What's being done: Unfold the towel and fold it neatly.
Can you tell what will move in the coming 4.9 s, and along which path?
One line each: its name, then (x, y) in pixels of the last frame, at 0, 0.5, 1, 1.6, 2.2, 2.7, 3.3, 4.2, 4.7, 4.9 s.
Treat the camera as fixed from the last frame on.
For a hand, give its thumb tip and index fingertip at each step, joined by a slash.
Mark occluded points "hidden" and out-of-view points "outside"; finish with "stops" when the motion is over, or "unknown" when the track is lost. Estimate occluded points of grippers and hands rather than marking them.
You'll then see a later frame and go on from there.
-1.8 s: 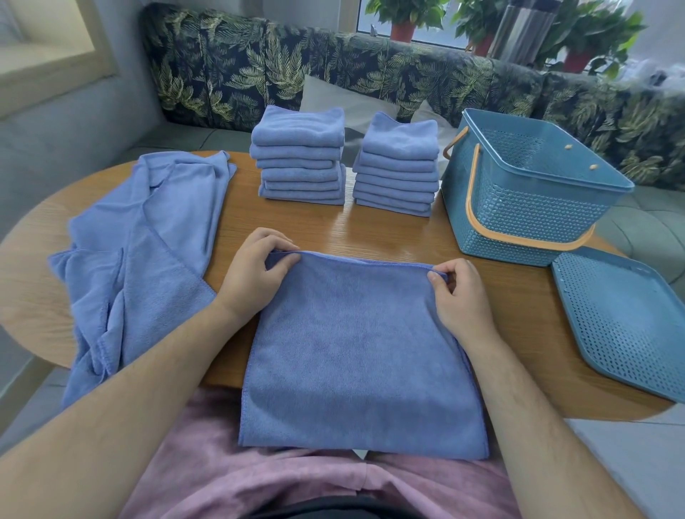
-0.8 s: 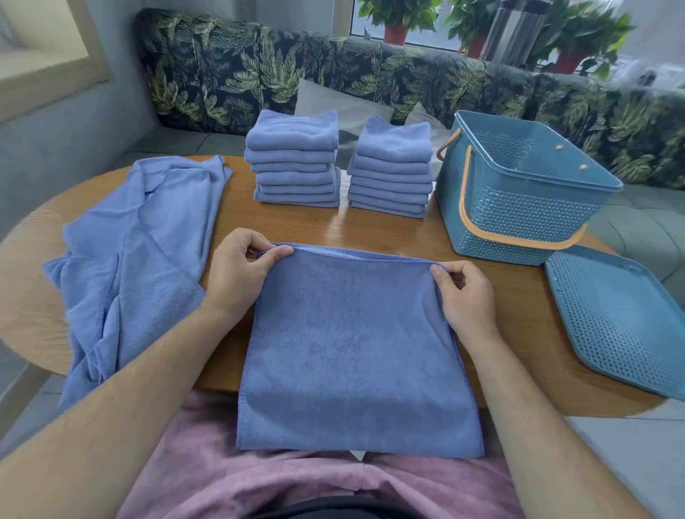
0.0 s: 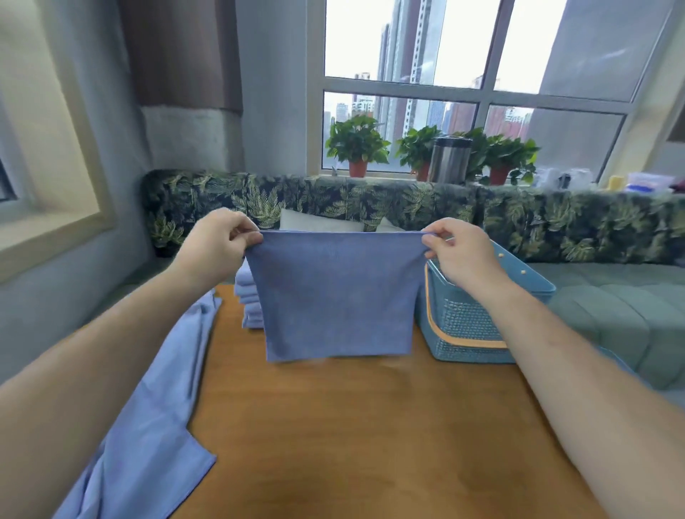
blue towel: (337, 292) (336, 390) (334, 428) (331, 396) (329, 392) (321, 399) (335, 409) (335, 408) (344, 425) (350, 435)
left hand: (256, 238)/(256, 241) (251, 411)/(250, 416) (249, 412)/(246, 418) (260, 361)/(255, 367) (325, 388)/(327, 370) (284, 390)/(289, 365) (330, 441)/(330, 427) (337, 478)/(328, 459) (315, 438)/(311, 429) (321, 422)/(319, 389)
right hand: (428, 237)/(423, 238) (428, 414)/(425, 413) (439, 418)/(435, 415) (394, 359)/(398, 363) (334, 391)/(336, 370) (349, 402)/(349, 386) (350, 433)/(340, 413) (375, 464)/(368, 449) (392, 434)/(380, 433) (393, 418)/(391, 400)

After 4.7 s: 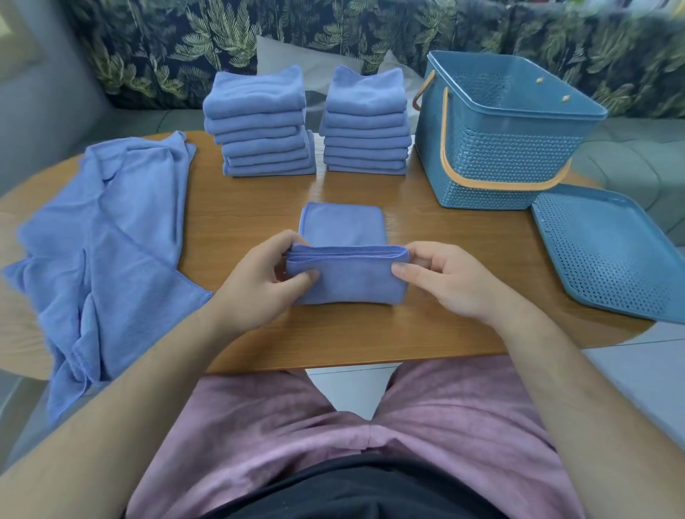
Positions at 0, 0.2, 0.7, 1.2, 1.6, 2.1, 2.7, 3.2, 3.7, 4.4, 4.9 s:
blue towel: (346, 260) (352, 269) (358, 264) (357, 264) (356, 271) (358, 268) (352, 254) (367, 99) (364, 82) stops
left hand: (315, 272)/(310, 264) (320, 256)/(317, 224) (339, 275)/(333, 254) (340, 296)/(336, 247) (332, 272)/(321, 242) (346, 278)/(342, 246) (332, 269)/(322, 232) (335, 102)/(341, 68) (343, 77)/(343, 87) (324, 118)/(328, 123) (136, 179)/(125, 174)
right hand: (397, 268)/(384, 268) (399, 253)/(397, 236) (386, 268)/(377, 246) (392, 284)/(381, 244) (384, 277)/(388, 244) (371, 275)/(376, 244) (377, 269)/(383, 229) (398, 104)/(400, 71) (385, 96)/(384, 82) (332, 112)/(332, 108) (160, 178)/(169, 180)

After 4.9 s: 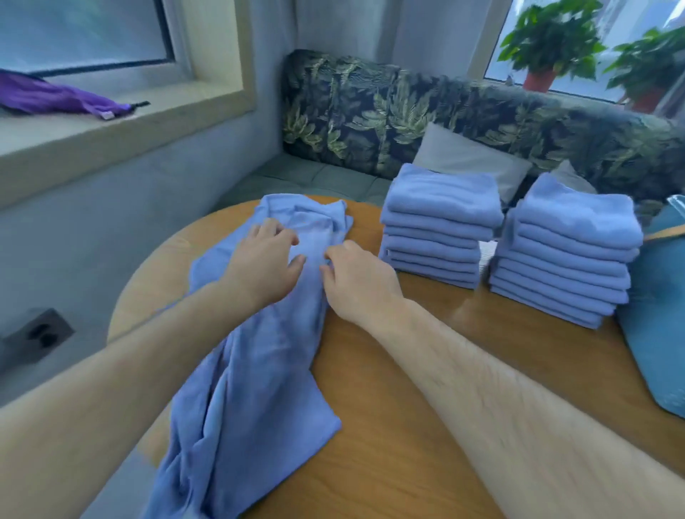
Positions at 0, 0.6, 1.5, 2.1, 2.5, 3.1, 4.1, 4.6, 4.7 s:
blue towel with lettering: (273, 348) (265, 361) (452, 448) (454, 447) (445, 461) (558, 432) outside outside outside
left hand: (301, 253)/(292, 243) (294, 256)/(288, 259) (466, 382)/(476, 361) (455, 356)/(439, 360) (431, 389)/(439, 374) (475, 223)/(472, 215) (494, 74)/(509, 19) (514, 65)/(566, 44) (523, 67)/(551, 65)
right hand: (325, 263)/(330, 263) (300, 225)/(301, 266) (584, 434)/(601, 441) (619, 449)/(629, 484) (611, 452)/(599, 452) outside outside outside outside

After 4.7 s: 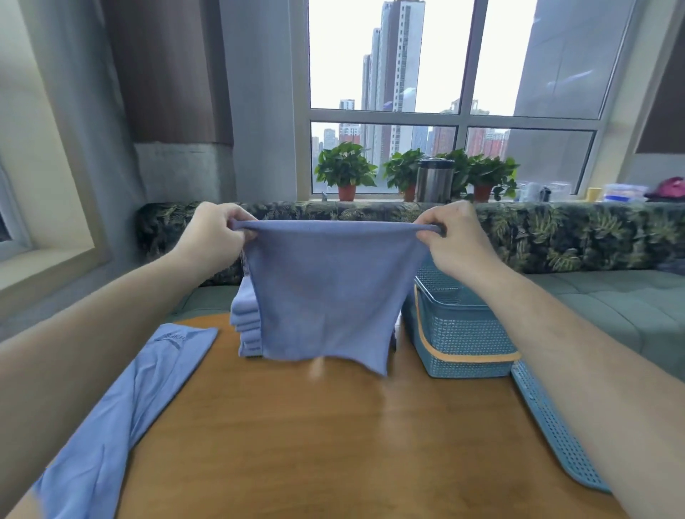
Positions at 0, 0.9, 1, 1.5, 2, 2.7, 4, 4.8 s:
blue towel with lettering: (326, 289) (336, 407) (338, 406) (337, 428) (343, 467) (344, 516) outside outside
left hand: (248, 235)/(258, 232) (261, 405)/(263, 417) (259, 404)/(264, 415) (282, 431)/(275, 446) (311, 451)/(293, 463) (306, 452)/(305, 441) (284, 435)/(277, 435) (276, 439)/(275, 439)
right hand: (421, 231)/(413, 236) (420, 417)/(417, 427) (421, 416)/(417, 426) (408, 425)/(412, 451) (381, 482)/(398, 478) (386, 458)/(379, 435) (409, 447)/(413, 449) (405, 441)/(407, 439)

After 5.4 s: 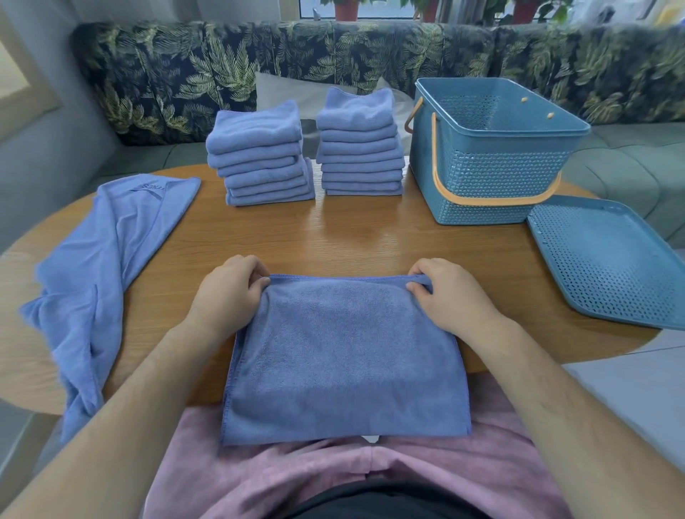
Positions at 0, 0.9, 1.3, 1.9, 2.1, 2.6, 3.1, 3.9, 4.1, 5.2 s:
blue towel with lettering: (346, 355) (347, 352) (346, 351) (347, 347) (346, 346) (346, 346) (336, 336) (321, 107) (330, 147) (337, 263)
left hand: (264, 276)/(266, 277) (266, 281)/(266, 280) (271, 284)/(258, 288) (266, 269)/(259, 275) (266, 266)/(260, 272) (264, 262)/(259, 269) (231, 241)/(247, 239) (188, 33)/(198, 37) (209, 147)/(216, 144) (258, 230)/(254, 234)
right hand: (412, 281)/(410, 280) (414, 274)/(420, 273) (415, 278)/(422, 278) (415, 275)/(425, 277) (414, 271)/(430, 279) (417, 270)/(430, 280) (421, 247)/(426, 251) (450, 53)/(443, 46) (445, 138)/(440, 135) (407, 223)/(409, 228)

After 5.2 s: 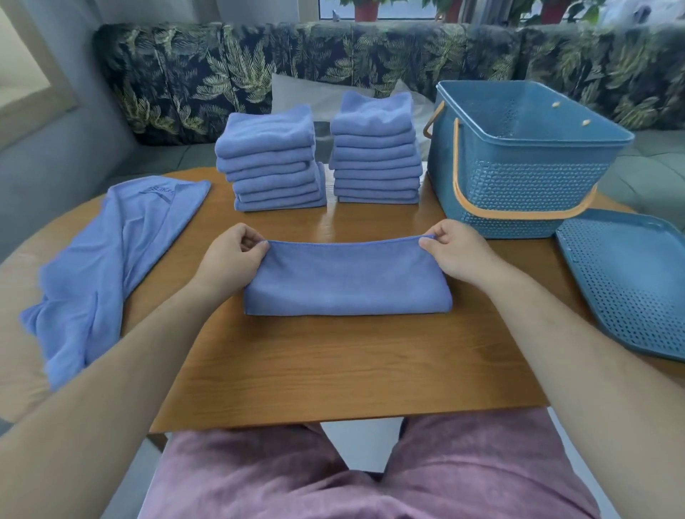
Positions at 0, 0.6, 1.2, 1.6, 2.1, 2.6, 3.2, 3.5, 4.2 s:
blue towel with lettering: (347, 278) (347, 277) (339, 279) (345, 277) (349, 297) (363, 307) (360, 304) (363, 298) (359, 337)
left hand: (265, 241)/(261, 245) (310, 247)/(308, 243) (298, 276)/(285, 250) (299, 282)/(298, 256) (337, 337)/(341, 332) (338, 368)/(345, 347) (347, 389)/(336, 356) (336, 366)/(341, 339) (324, 320)/(320, 318)
right hand: (423, 238)/(425, 243) (393, 240)/(398, 224) (381, 275)/(396, 253) (321, 301)/(328, 278) (365, 311)/(359, 284) (415, 343)/(400, 316) (407, 359)/(403, 354) (417, 338)/(413, 341) (414, 330)/(411, 332)

